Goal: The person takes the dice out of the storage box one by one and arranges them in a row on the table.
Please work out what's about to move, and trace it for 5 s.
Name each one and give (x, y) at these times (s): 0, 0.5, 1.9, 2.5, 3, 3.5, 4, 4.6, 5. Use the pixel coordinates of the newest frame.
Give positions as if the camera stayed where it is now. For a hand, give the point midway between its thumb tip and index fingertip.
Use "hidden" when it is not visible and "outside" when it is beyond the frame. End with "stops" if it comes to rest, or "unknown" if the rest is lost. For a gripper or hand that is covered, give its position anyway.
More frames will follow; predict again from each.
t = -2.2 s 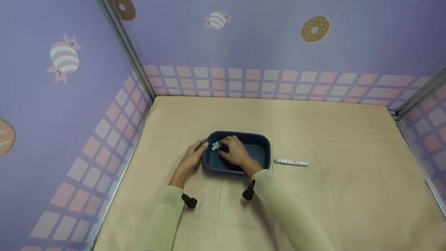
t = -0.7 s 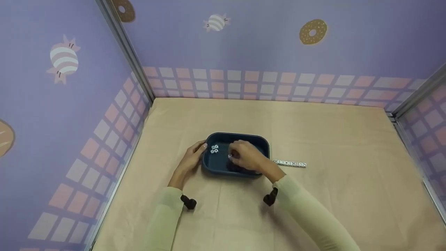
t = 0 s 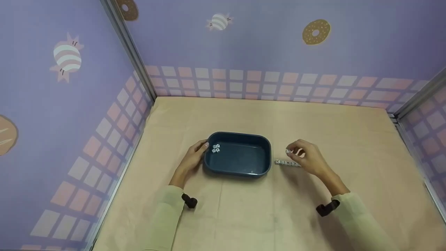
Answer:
small white die: (288, 151) (311, 161) (309, 165) stops
right hand: (284, 150) (308, 159) (303, 163) (303, 163) (289, 150) (236, 146) (216, 143) (214, 147) (215, 148)

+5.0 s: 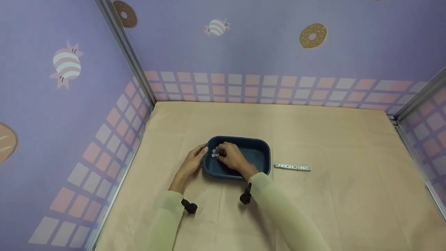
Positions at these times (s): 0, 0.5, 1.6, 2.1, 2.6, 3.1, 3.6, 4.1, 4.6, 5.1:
small white die: (217, 155) (218, 156) (243, 152) (293, 151) (314, 163) (313, 168) stops
right hand: (215, 152) (215, 154) (242, 151) (289, 149) (311, 161) (310, 167) (308, 167) (307, 166) (297, 157) (251, 150)

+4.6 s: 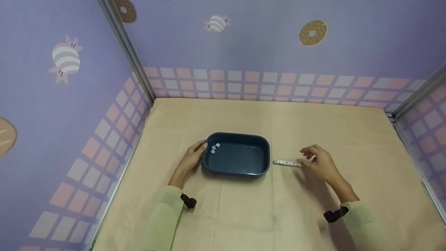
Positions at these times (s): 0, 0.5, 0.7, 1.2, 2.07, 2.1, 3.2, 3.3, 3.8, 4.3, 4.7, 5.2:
small white die: (217, 144) (217, 144) (217, 144) (217, 144) (219, 150) (219, 150) (257, 151) (263, 150) (302, 155) (317, 161) (315, 165) (315, 165)
right hand: (296, 153) (251, 146) (234, 144) (216, 143) (216, 147) (216, 148) (254, 149) (261, 148) (299, 153) (314, 159) (312, 163) (310, 163)

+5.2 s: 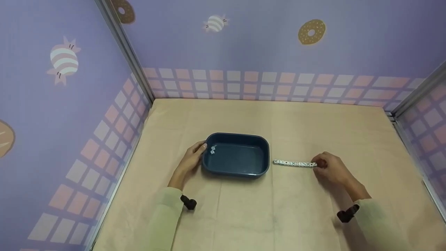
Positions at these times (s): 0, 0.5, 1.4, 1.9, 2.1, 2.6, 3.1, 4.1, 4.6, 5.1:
small white die: (213, 152) (213, 152) (213, 152) (213, 152) (213, 152) (213, 152) (212, 152) (223, 155) (276, 149) (318, 154)
right hand: (310, 163) (309, 163) (251, 146) (223, 142) (216, 143) (211, 148) (210, 151) (221, 152) (273, 147) (315, 152)

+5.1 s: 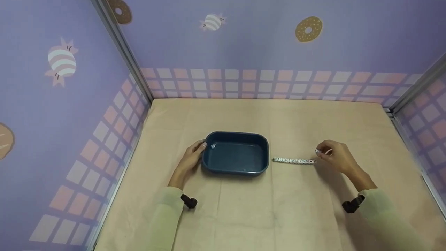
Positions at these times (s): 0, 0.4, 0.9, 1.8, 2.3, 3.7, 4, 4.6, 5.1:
small white die: (317, 151) (318, 161) (318, 162) (318, 162) hidden (318, 162) stops
small white die: (213, 146) (213, 146) (213, 146) (213, 146) (213, 146) hidden (213, 146) (213, 151) (218, 154)
right hand: (314, 149) (316, 159) (313, 161) (313, 161) (294, 149) (210, 140) (209, 143) (209, 149) (215, 151)

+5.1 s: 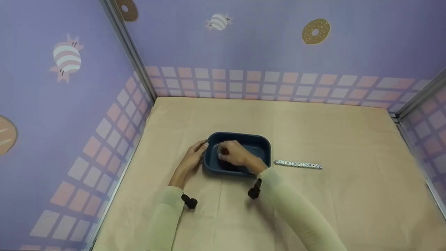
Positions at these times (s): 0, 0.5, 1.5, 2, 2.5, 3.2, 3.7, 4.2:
small white die: (220, 155) (264, 148) (327, 165) stops
right hand: (217, 152) (260, 145) (323, 162) (321, 165) stops

